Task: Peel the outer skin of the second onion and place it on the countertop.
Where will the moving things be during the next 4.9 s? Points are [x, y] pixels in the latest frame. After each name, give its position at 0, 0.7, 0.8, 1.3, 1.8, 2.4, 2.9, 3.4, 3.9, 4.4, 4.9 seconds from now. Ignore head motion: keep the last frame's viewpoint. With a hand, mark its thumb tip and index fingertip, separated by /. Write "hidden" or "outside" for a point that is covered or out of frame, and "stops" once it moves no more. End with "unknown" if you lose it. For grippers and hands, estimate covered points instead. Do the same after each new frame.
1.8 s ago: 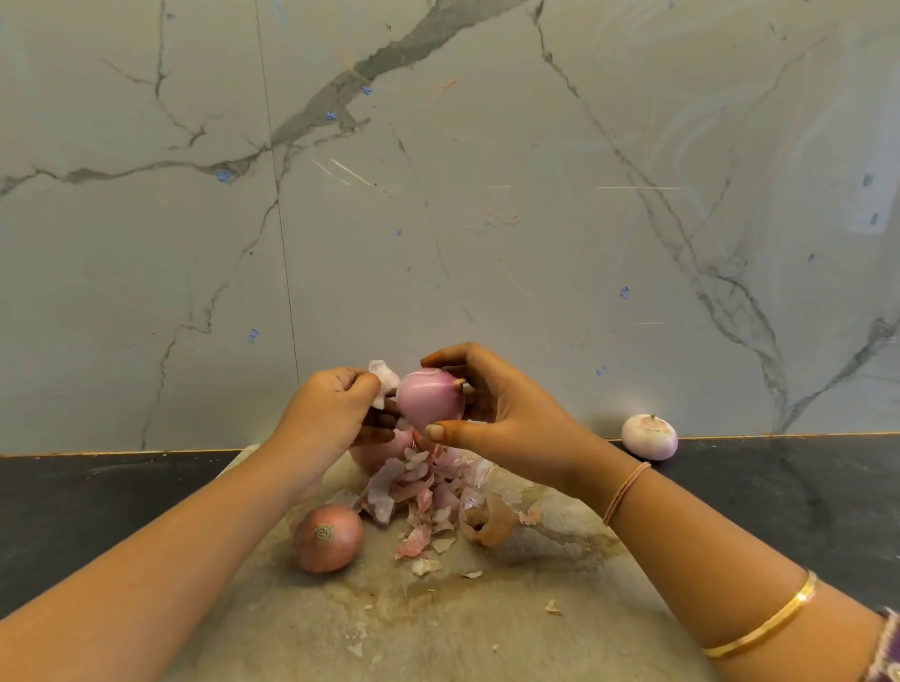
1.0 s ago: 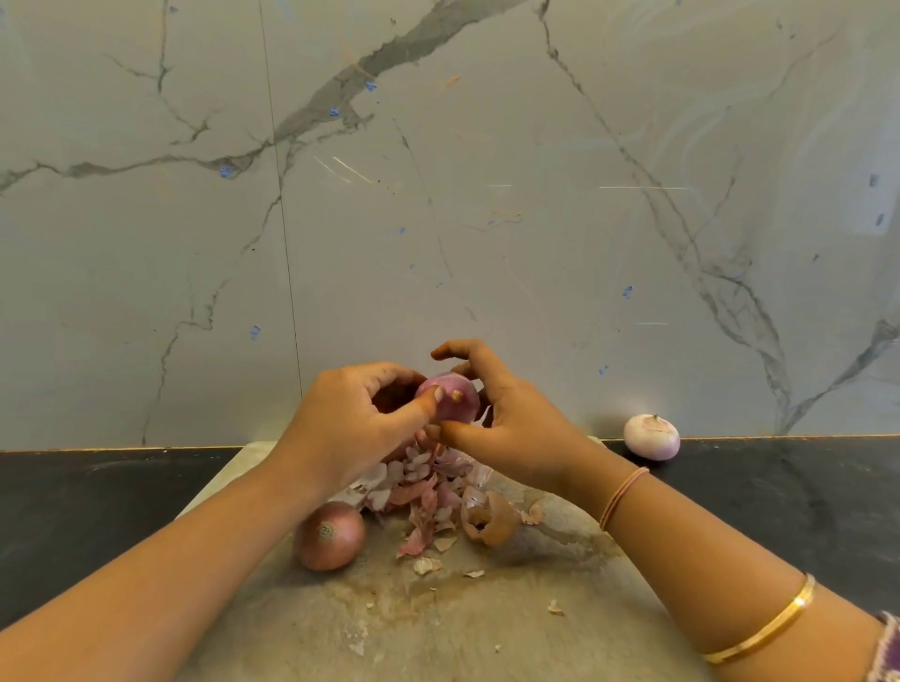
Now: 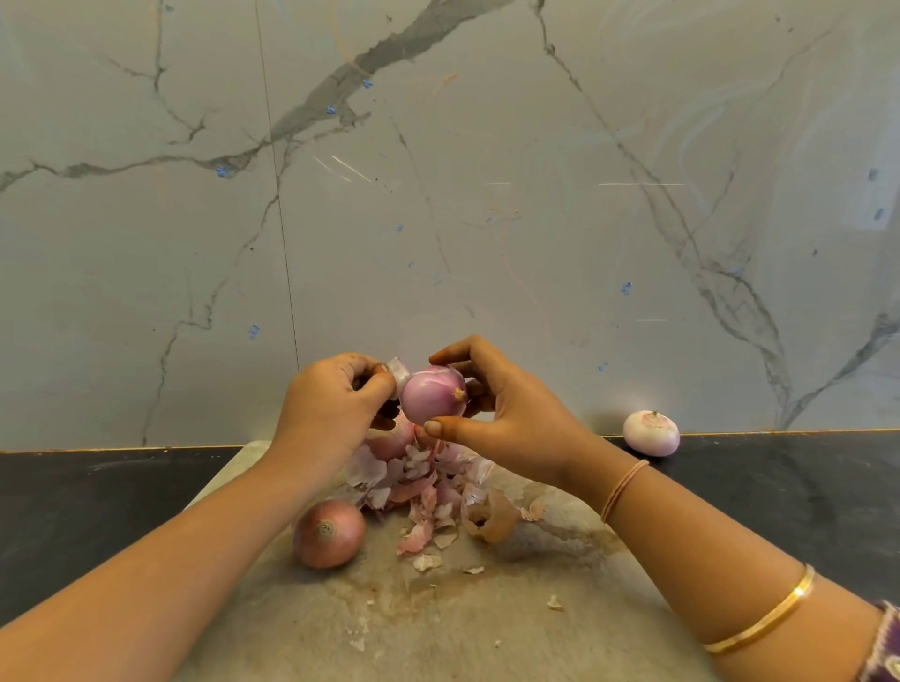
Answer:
large purple onion: [433, 397] [446, 387] [446, 384] [444, 384] [462, 382] [462, 392] [472, 404] [457, 391] [443, 397] [451, 367] [488, 380]
left hand: [382, 370]/[395, 389] [435, 369]/[420, 391] [412, 367]/[412, 387] [417, 389]/[414, 397] [439, 403]/[444, 405] [413, 389]/[418, 404] [366, 369]/[363, 391] [422, 376]/[435, 369] [416, 382]/[413, 397] [399, 363]/[405, 372] [389, 366]/[395, 381]
right hand: [416, 426]/[426, 359] [436, 394]/[437, 369] [441, 387]/[437, 368] [436, 385]/[435, 369] [464, 364]/[443, 361] [455, 386]/[431, 380] [467, 391]/[449, 384] [441, 417]/[440, 359] [427, 428]/[427, 365] [454, 382]/[446, 337] [471, 357]/[463, 361]

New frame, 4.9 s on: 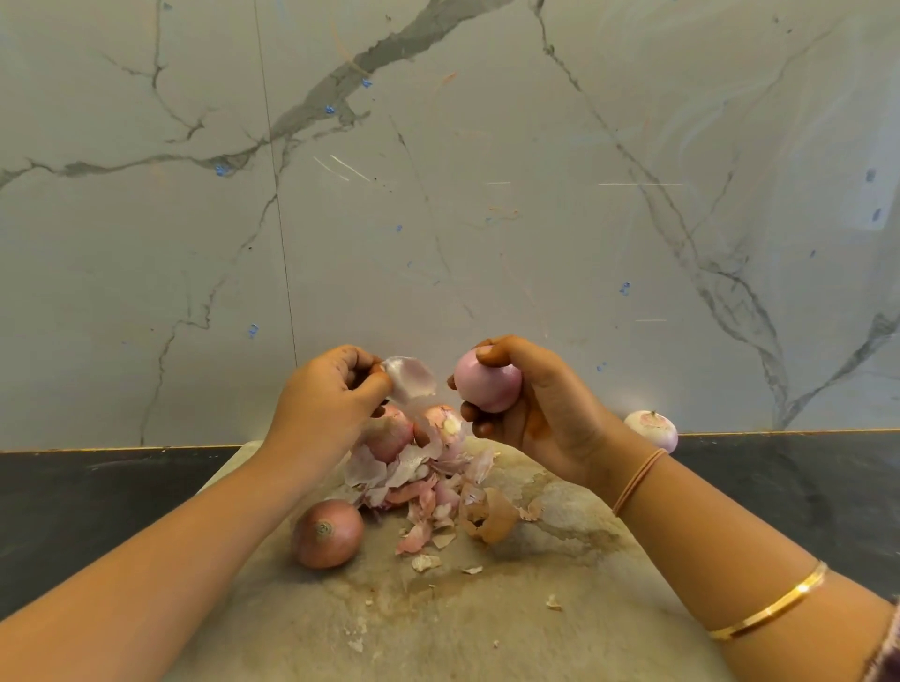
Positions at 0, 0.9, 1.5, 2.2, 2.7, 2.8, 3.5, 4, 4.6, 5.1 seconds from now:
large purple onion: [487, 380] [451, 395] [466, 381] [459, 376] [457, 369] [457, 370] [457, 393] [457, 380] [466, 376] [467, 392]
left hand: [388, 366]/[394, 381] [410, 376]/[432, 358] [428, 396]/[426, 403] [415, 383]/[432, 406] [402, 369]/[406, 369] [392, 359]/[400, 364] [421, 406]/[406, 422] [411, 378]/[423, 388] [422, 372]/[442, 346] [433, 376]/[441, 369]
right hand: [470, 357]/[462, 361] [433, 413]/[434, 344] [435, 369]/[445, 366] [431, 392]/[438, 347] [427, 405]/[445, 338] [427, 405]/[446, 337] [437, 421]/[426, 355] [429, 413]/[433, 351] [439, 399]/[437, 340] [461, 384]/[438, 382]

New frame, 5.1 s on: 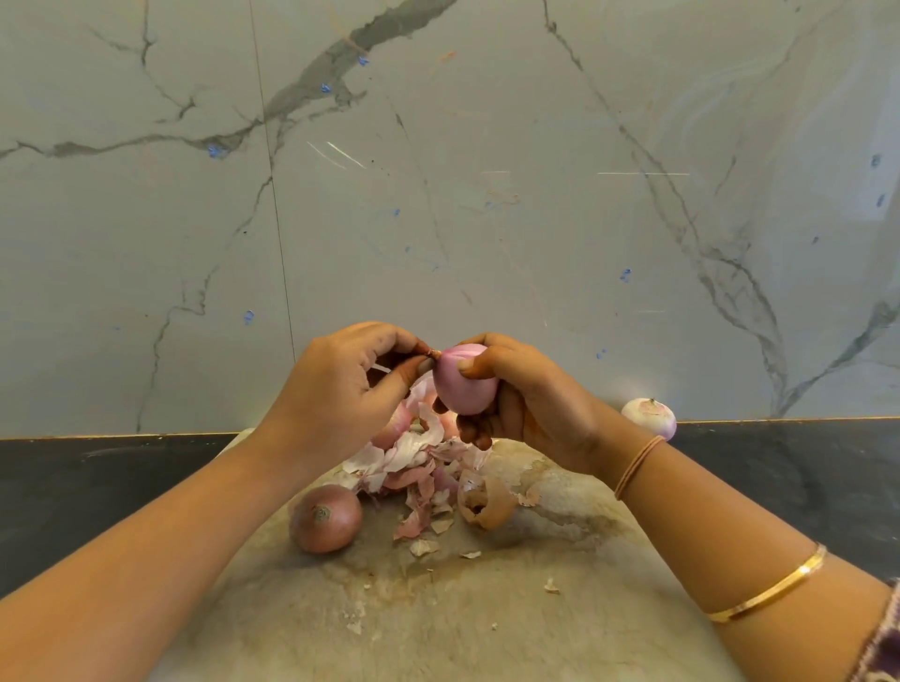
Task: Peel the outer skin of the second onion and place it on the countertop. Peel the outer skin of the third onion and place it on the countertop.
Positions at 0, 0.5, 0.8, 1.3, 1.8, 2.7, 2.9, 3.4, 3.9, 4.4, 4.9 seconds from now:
large purple onion: [465, 378] [452, 372] [483, 348] [475, 381] [480, 384] [477, 377] [467, 380] [567, 332] [701, 390] [690, 414] [690, 412]
left hand: [432, 361]/[440, 354] [412, 370]/[419, 382] [412, 364]/[408, 375] [433, 380]/[449, 352] [445, 389]/[437, 394] [445, 369]/[448, 365] [465, 401]/[452, 360] [422, 407]/[439, 377] [416, 400]/[436, 387] stops
right hand: [460, 369]/[437, 368] [419, 386]/[438, 346] [452, 359]/[464, 327] [460, 337]/[456, 391] [458, 329]/[467, 406] [454, 358]/[450, 361] [454, 352]/[449, 369] [548, 322]/[563, 309] [690, 387]/[702, 396] [689, 386]/[700, 386] [686, 356]/[686, 360]

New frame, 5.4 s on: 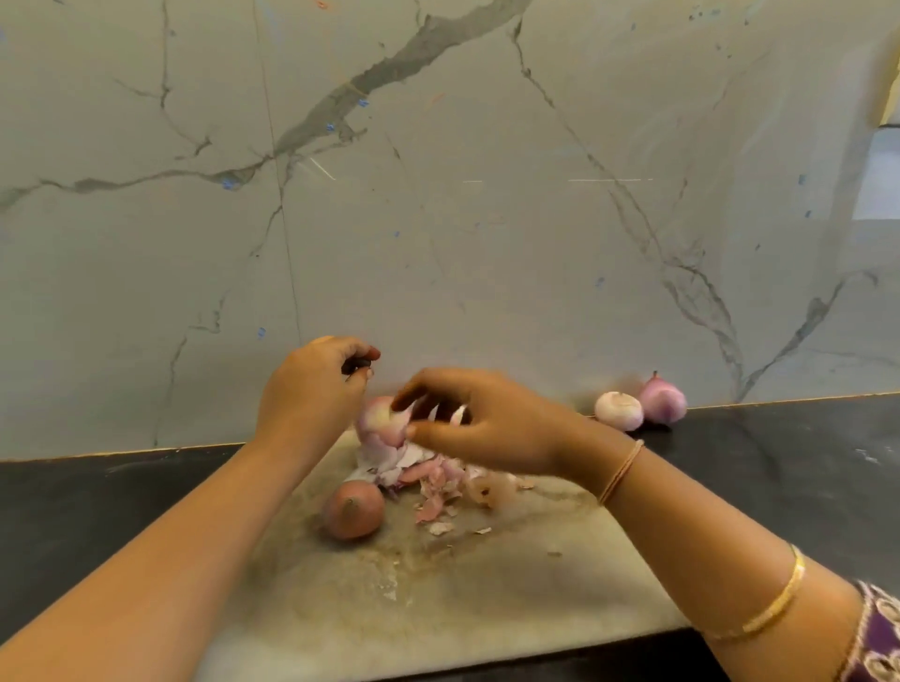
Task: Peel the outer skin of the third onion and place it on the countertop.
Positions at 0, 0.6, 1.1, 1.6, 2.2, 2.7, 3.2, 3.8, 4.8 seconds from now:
small reddish-brown onion: [353, 509] [390, 397] [435, 365] [442, 370] [437, 379] stops
left hand: [366, 363]/[379, 351] [351, 331]/[362, 324] [413, 357]/[422, 343] [413, 356]/[421, 347] [419, 372]/[429, 365] [419, 380]/[426, 378] [379, 347]/[385, 350] [434, 367]/[439, 351] [381, 371]/[393, 369]
right hand: [406, 413]/[394, 398] [373, 409]/[374, 364] [430, 388]/[417, 339] [424, 377]/[438, 343] [414, 399]/[414, 357] [417, 402]/[408, 355] [430, 391]/[426, 351] [432, 385]/[434, 352] [445, 371]/[427, 359]

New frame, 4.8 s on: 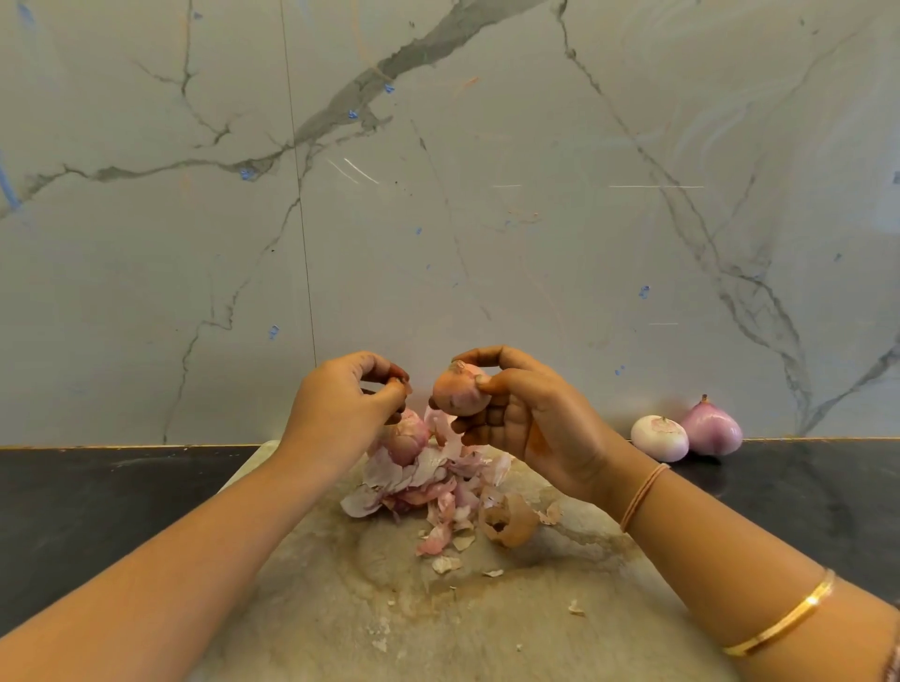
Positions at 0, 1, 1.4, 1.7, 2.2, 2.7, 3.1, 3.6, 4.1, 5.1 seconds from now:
small reddish-brown onion: [461, 389] [462, 384] [457, 394] [455, 387] [462, 381] [462, 386] [470, 387] [469, 384] [462, 391] [482, 388]
left hand: [399, 377]/[411, 375] [457, 371]/[450, 361] [441, 382]/[442, 374] [425, 372]/[435, 365] [432, 366]/[439, 365] [435, 369]/[439, 367] [402, 368]/[410, 360] [445, 375]/[449, 373] [435, 380]/[442, 377] [461, 379]/[465, 368]
right hand: [467, 382]/[448, 367] [461, 378]/[453, 357] [439, 412]/[440, 367] [441, 405]/[443, 361] [458, 380]/[457, 346] [457, 386]/[453, 358] [481, 380]/[451, 364] [448, 392]/[452, 358] [438, 401]/[445, 365] [479, 376]/[456, 385]

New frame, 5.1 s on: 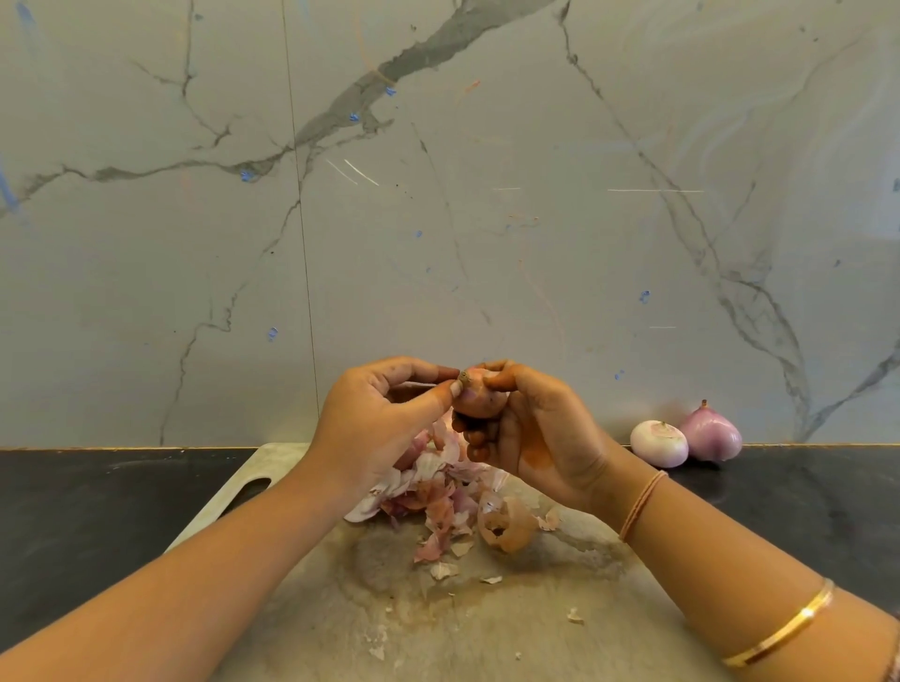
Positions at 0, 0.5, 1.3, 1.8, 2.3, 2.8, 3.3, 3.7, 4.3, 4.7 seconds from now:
small reddish-brown onion: [481, 392] [472, 393] [474, 390] [470, 398] [468, 400] [469, 397] [466, 372] [473, 374] [468, 379] [470, 381]
left hand: [460, 383]/[464, 372] [443, 380]/[455, 380] [425, 373]/[439, 336] [452, 384]/[463, 373] [448, 380]/[459, 375] [449, 381]/[459, 374] [414, 374]/[422, 371] [478, 399]/[473, 360] [466, 405]/[464, 377] [466, 406]/[473, 367]
right hand: [478, 380]/[455, 389] [468, 373]/[442, 386] [468, 354]/[472, 402] [464, 365]/[440, 408] [462, 366]/[438, 413] [459, 363]/[446, 396] [482, 342]/[461, 393] [482, 354]/[444, 374] [481, 354]/[442, 376] [480, 358]/[442, 388]

